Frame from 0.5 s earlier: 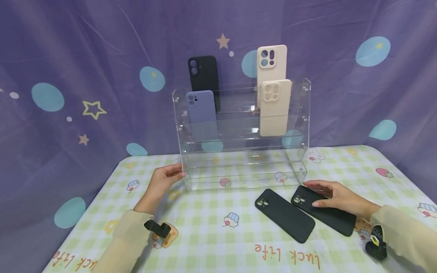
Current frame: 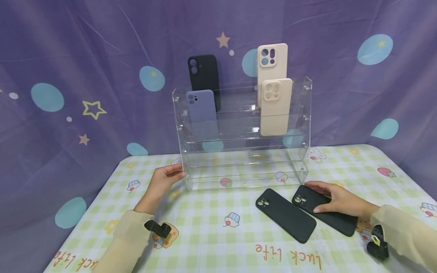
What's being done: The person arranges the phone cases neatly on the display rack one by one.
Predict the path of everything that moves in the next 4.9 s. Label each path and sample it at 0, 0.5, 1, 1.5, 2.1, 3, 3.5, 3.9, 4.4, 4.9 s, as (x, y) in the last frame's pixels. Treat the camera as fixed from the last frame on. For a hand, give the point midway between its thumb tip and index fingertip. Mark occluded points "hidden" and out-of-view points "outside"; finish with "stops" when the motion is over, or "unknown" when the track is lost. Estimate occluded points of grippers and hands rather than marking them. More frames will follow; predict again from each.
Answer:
black phone case: (325, 210) (324, 210) (323, 208) (323, 207) (326, 202) (257, 153) (227, 132) (218, 122) (202, 132) (201, 139)
right hand: (304, 195) (301, 197) (300, 198) (300, 191) (303, 186) (259, 136) (233, 118) (224, 111) (207, 121) (204, 127)

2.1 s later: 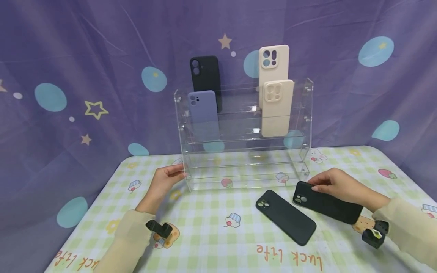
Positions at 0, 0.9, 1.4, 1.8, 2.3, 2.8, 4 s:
black phone case: (327, 203) (258, 154) (228, 133) (219, 122) (204, 133) (202, 140) (204, 144)
right hand: (304, 187) (260, 137) (234, 119) (226, 112) (209, 122) (205, 128) (209, 137)

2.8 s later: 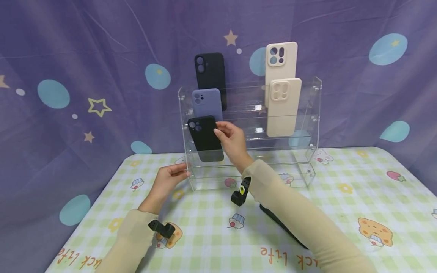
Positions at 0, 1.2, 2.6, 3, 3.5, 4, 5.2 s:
black phone case: (284, 226) (284, 226) (284, 226) (284, 226) (292, 221) (292, 223) (303, 202)
right hand: (209, 127) (213, 137) (269, 190) (270, 196) (266, 201) (265, 204) (277, 168)

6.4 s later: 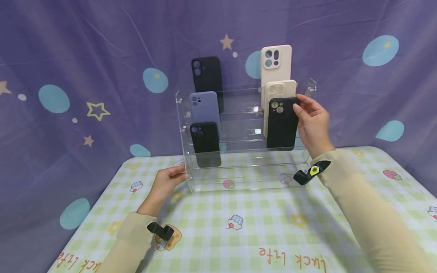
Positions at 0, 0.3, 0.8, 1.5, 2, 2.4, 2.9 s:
black phone case: (283, 124) (278, 130) (278, 137) stops
right hand: (290, 100) (285, 108) (284, 116) (286, 116) stops

